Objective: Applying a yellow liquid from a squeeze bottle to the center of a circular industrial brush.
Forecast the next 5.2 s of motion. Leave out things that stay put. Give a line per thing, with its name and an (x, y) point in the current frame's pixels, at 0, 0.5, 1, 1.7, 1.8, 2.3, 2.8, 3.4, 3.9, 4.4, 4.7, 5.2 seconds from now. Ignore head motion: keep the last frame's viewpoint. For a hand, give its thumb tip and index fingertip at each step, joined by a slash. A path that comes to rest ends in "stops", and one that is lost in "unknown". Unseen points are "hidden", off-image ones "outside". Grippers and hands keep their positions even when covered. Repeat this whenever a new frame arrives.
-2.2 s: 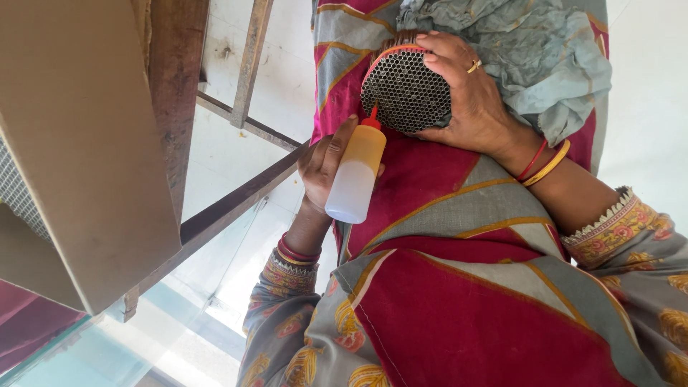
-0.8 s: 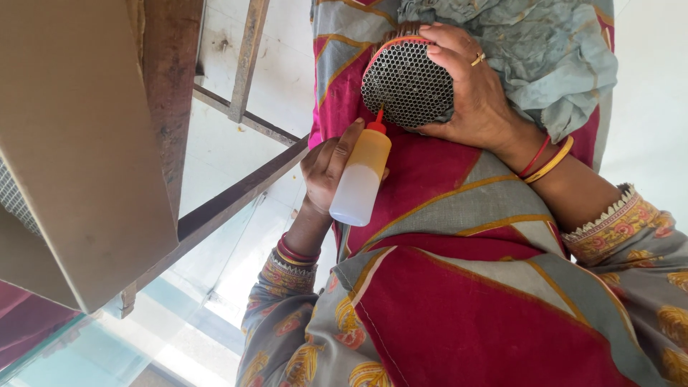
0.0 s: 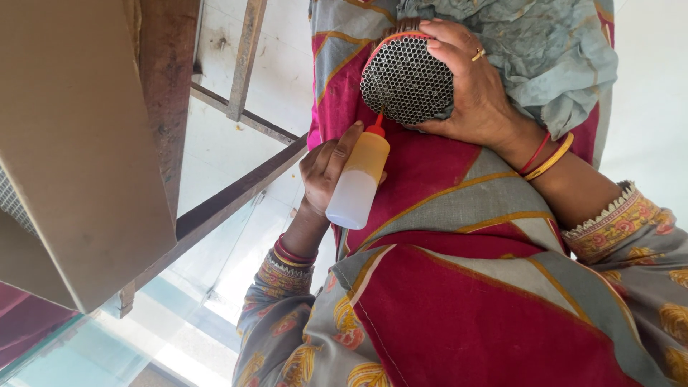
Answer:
squeeze bottle with red nozzle: (359, 176) (360, 179) (361, 182) (360, 178) (360, 176) (365, 180) (342, 152) (349, 147) (350, 152) (345, 156) (345, 152) (353, 155)
left hand: (389, 164)/(355, 122) (390, 167)/(356, 124) (391, 170)/(359, 129) (390, 167)/(356, 126) (387, 165)/(356, 125) (393, 172)/(366, 129) (371, 135)/(340, 106) (380, 133)/(338, 94) (379, 137)/(340, 99) (377, 141)/(342, 106) (376, 139)/(338, 104) (382, 141)/(346, 104)

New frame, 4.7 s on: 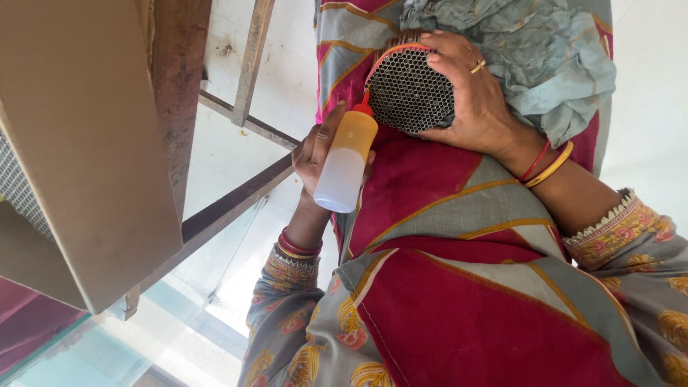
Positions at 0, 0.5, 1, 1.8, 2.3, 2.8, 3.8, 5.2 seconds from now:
squeeze bottle with red nozzle: (346, 158) (354, 161) (356, 164) (353, 174) (357, 173) (359, 174) (358, 179) (346, 158)
left hand: (376, 146)/(340, 112) (382, 148)/(347, 112) (385, 151)/(352, 116) (386, 159)/(356, 128) (388, 162)/(358, 130) (389, 162)/(359, 131) (385, 168)/(356, 135) (376, 144)/(343, 112)

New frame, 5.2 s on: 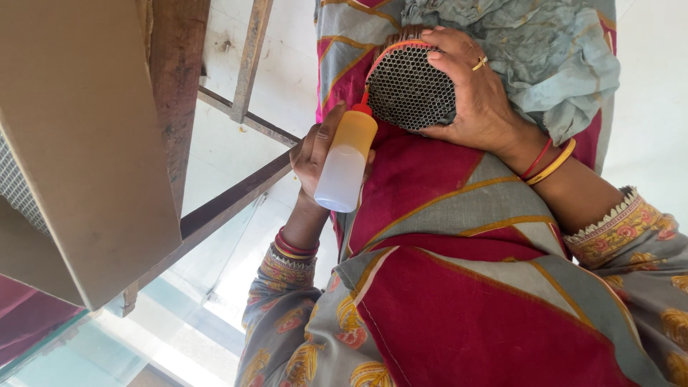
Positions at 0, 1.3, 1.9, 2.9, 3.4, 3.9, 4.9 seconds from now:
squeeze bottle with red nozzle: (346, 157) (350, 166) (353, 164) (354, 169) (352, 171) stops
left hand: (376, 142)/(343, 111) (379, 149)/(348, 123) (382, 151)/(352, 122) (383, 156)/(357, 131) (382, 157)/(356, 132) (381, 160)/(354, 133) (383, 163)/(354, 131)

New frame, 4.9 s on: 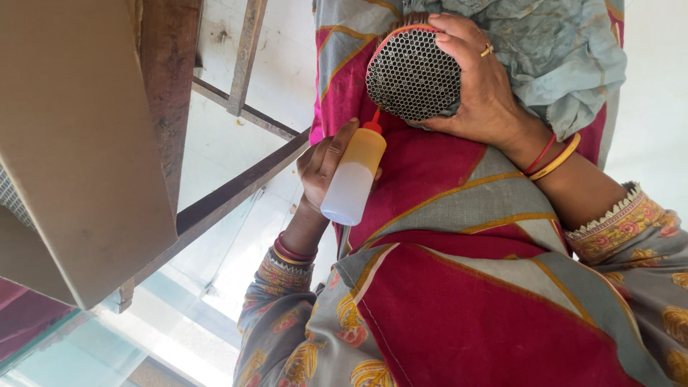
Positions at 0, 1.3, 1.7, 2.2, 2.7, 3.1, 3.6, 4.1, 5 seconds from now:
squeeze bottle with red nozzle: (354, 172) (342, 157) (345, 154) (346, 155) (346, 158) (349, 158) stops
left hand: (385, 159)/(355, 126) (372, 140)/(338, 109) (375, 140)/(340, 104) (376, 143)/(340, 104) (376, 145)/(344, 111) (379, 143)/(345, 106) (379, 150)/(351, 125) (377, 147)/(348, 120) (381, 149)/(347, 113)

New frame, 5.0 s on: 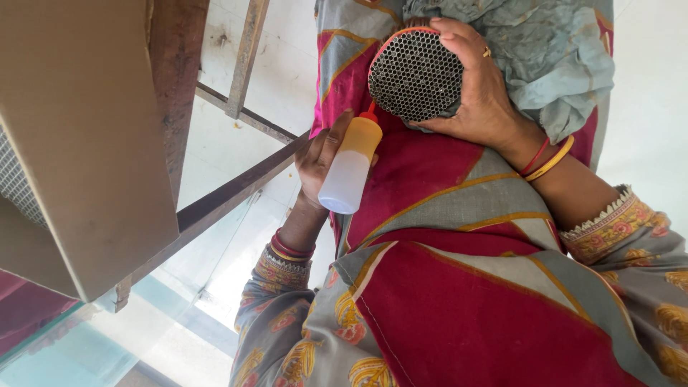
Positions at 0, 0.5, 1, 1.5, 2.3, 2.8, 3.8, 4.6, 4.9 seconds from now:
squeeze bottle with red nozzle: (350, 162) (368, 150) (292, 80) (348, 72) (472, 113) (470, 95) (457, 129) (547, 141) (545, 124)
round honeycomb brush bundle with red band: (416, 72) (500, 26) outside outside outside outside outside outside outside
left hand: (380, 150)/(347, 114) (410, 137)/(374, 75) (298, 73)/(348, 28) (381, 74)/outside (555, 100)/outside (547, 72)/outside (523, 127)/(514, 18) (618, 135)/(634, 31) (611, 114)/(621, 5)
right hand: (408, 119)/(443, 40) (442, 93)/outside (486, 63)/outside (527, 37)/outside (516, 37)/outside (508, 47)/outside (525, 44)/outside (546, 27)/outside (544, 29)/outside

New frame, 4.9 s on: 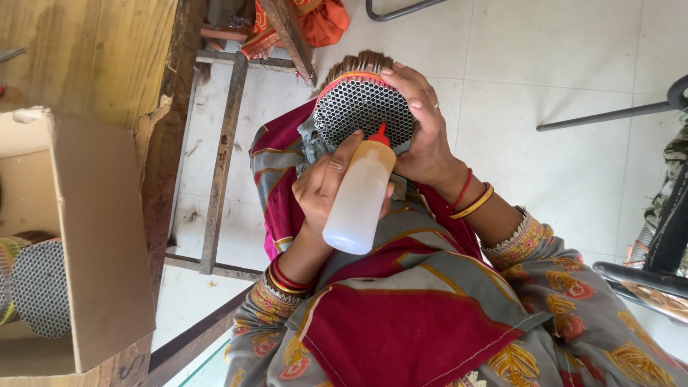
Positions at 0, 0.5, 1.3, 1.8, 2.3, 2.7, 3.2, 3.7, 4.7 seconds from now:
squeeze bottle with red nozzle: (360, 193) (286, 221) (238, 214) (400, 95) (457, 199) (203, 162) (239, 183) (275, 171) (314, 166)
round honeycomb brush bundle with red band: (364, 105) (393, 76) (386, 102) (446, 21) (441, 12) (360, 67) (358, 67) (353, 69) (352, 71)
left hand: (390, 178)/(357, 136) (308, 224)/(304, 169) (240, 213)/(263, 167) (233, 89)/(355, 105) (224, 113)/(319, 98) (174, 162)/(236, 143) (219, 181)/(264, 170) (307, 156)/(283, 113) (343, 140)/(294, 104)
right hand: (354, 147)/(412, 97) (363, 130)/(482, 50) (360, 160)/(510, 96) (412, 117)/(529, 63) (396, 75)/(571, 20) (348, 125)/(445, 39) (346, 121)/(435, 39) (342, 125)/(420, 42) (340, 126)/(414, 48)

